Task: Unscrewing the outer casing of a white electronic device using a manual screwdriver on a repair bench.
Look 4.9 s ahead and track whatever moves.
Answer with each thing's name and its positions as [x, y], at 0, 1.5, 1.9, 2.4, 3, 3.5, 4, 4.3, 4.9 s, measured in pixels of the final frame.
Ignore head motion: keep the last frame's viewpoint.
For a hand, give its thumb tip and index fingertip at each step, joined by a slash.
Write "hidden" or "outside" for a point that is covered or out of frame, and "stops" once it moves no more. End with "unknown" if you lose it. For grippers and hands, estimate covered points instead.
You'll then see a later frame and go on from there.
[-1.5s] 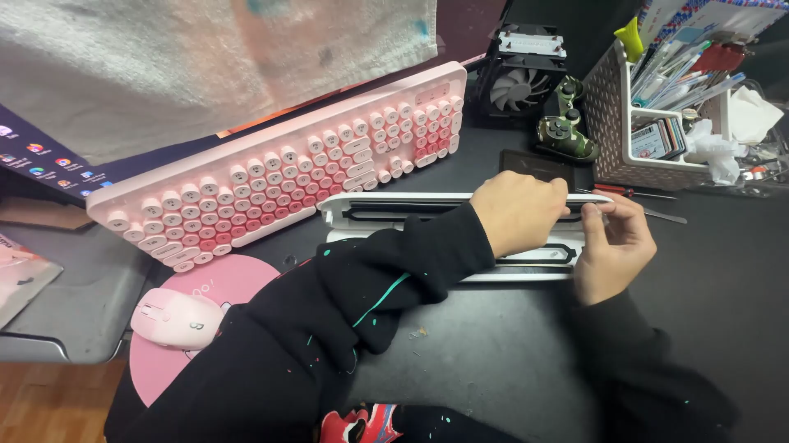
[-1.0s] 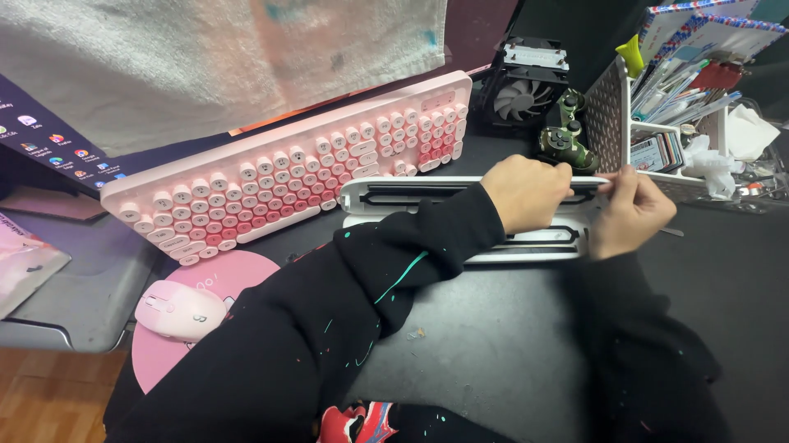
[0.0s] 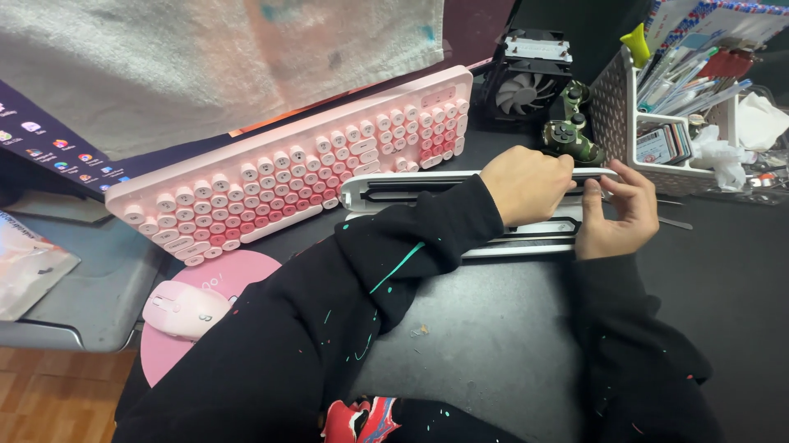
right hand: [593, 176]/[600, 183] [591, 175]/[603, 182] [588, 175]/[601, 184] [591, 175]/[600, 187] [594, 177]/[599, 197] [589, 187]/[602, 186] [596, 193]/[603, 189] [597, 192]/[601, 187] [586, 190]/[597, 184]

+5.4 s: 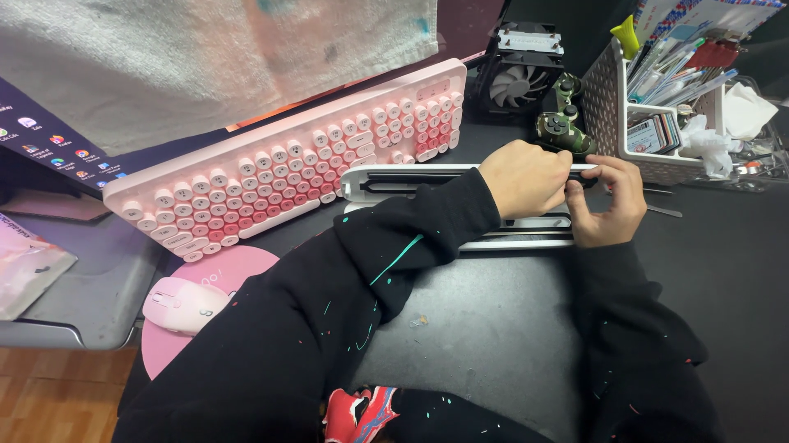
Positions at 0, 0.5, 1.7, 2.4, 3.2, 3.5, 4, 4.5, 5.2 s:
white vacuum sealer: [476, 206] [476, 206] [492, 203] [495, 203] stops
black rubber gasket: [473, 177] [474, 178] [490, 178] [493, 178] [493, 175] [493, 177] [493, 177] [502, 177] [504, 175]
left hand: [568, 183]/[548, 176] [550, 185]/[551, 171] [556, 186]/[539, 172] [556, 185]/[539, 173] [555, 186]/[539, 172] [555, 186]/[540, 172] [555, 186]/[541, 172] [545, 180]/[530, 169] [549, 180]/[514, 179]
right hand: [576, 178]/[587, 175] [577, 178]/[586, 180] [585, 177]/[604, 180] [588, 179]/[602, 179] [582, 178]/[597, 177] [587, 185]/[599, 180] [592, 189]/[603, 180] stops

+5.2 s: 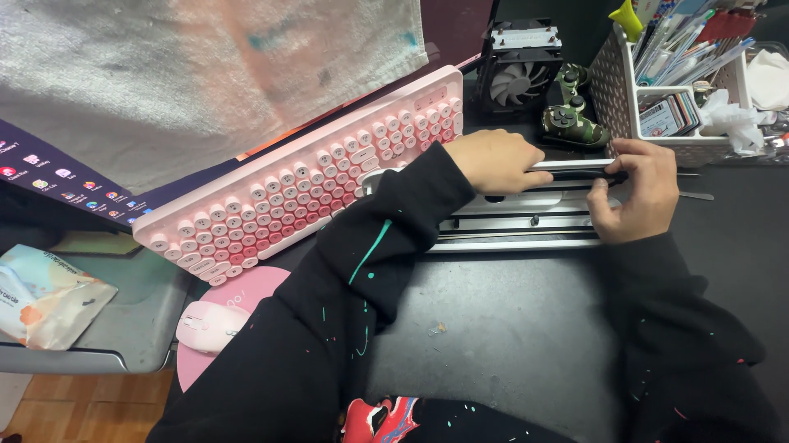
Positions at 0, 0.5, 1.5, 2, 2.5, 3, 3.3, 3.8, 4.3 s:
right hand: [605, 179]/[613, 170] [604, 179]/[613, 176] [579, 170]/[608, 168] [579, 172]/[606, 173] [581, 175]/[605, 175] [571, 171]/[606, 170] [572, 174]/[603, 173] [571, 173]/[599, 173] [569, 170]/[589, 170]

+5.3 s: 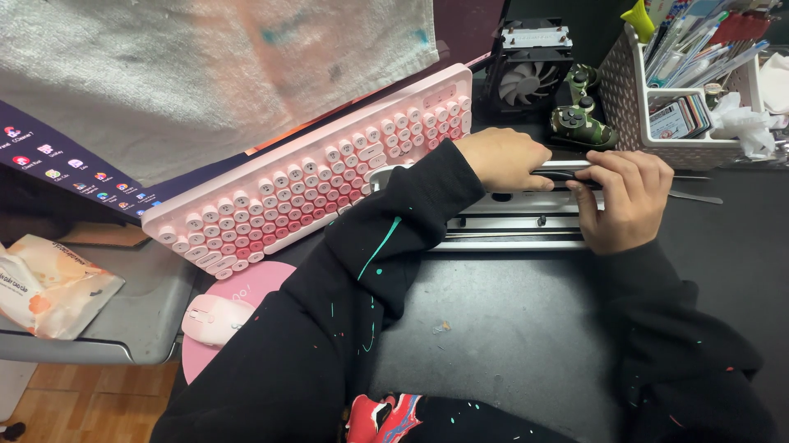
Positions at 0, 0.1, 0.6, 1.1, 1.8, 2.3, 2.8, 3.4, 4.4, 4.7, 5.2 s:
left hand: [552, 187]/[524, 175] [552, 188]/[524, 175] [553, 188]/[525, 175] [552, 187]/[525, 175] [553, 187]/[525, 175] [542, 185]/[524, 176] [542, 187]/[524, 176] [557, 166]/[523, 184] stops
right hand: [574, 172]/[586, 175] [571, 174]/[585, 174] [568, 172]/[577, 170] [570, 173]/[578, 172] [564, 176]/[570, 168] [563, 172]/[569, 172] [561, 176]/[569, 174] [556, 175]/[567, 171] [555, 172]/[564, 169] [547, 172]/[563, 166] [548, 163]/[563, 168]

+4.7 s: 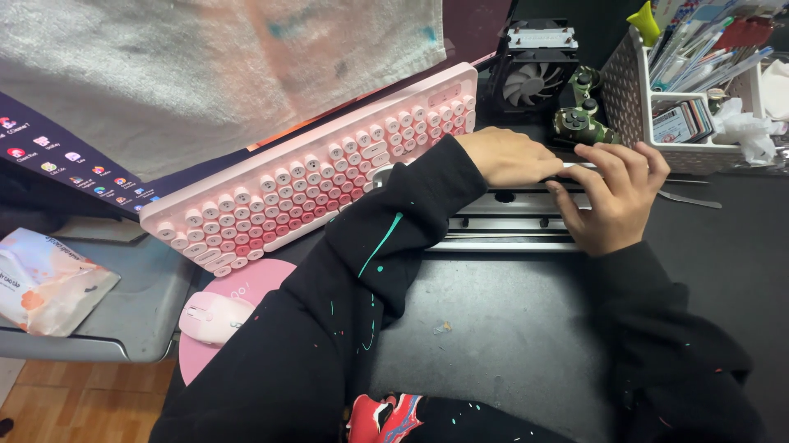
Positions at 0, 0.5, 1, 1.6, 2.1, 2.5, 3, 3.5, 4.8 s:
left hand: [560, 165]/[531, 188] [559, 166]/[530, 187] [561, 163]/[532, 188] [560, 165]/[533, 187] [562, 164]/[539, 189] [563, 164]/[546, 185] [559, 165]/[538, 187] [563, 167]/[545, 186] [519, 177]/[501, 176]
right hand: [551, 173]/[568, 168] [553, 164]/[568, 169] [570, 178]/[570, 168] [571, 182]/[579, 166] [568, 183]/[574, 173] [547, 176]/[562, 164] [551, 176]/[562, 164] [553, 177]/[561, 165] [563, 179]/[565, 172]

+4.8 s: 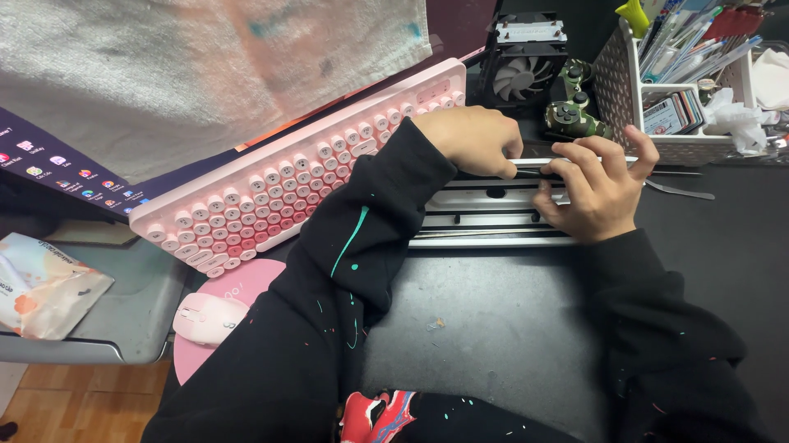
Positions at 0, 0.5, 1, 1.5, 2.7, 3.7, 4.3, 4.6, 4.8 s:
left hand: [509, 172]/[491, 172] [508, 169]/[500, 175] [507, 168]/[500, 175] [505, 168]/[498, 175] [502, 168]/[499, 174] [492, 174]/[494, 167] [488, 171]/[494, 160] [483, 170]/[488, 160] [480, 172]/[490, 161]
right hand: [553, 174]/[554, 167] [549, 175]/[553, 168] [550, 176]/[555, 172] [527, 171]/[539, 167] [528, 174]/[540, 177] [518, 175]/[522, 172] [503, 172]/[509, 166] stops

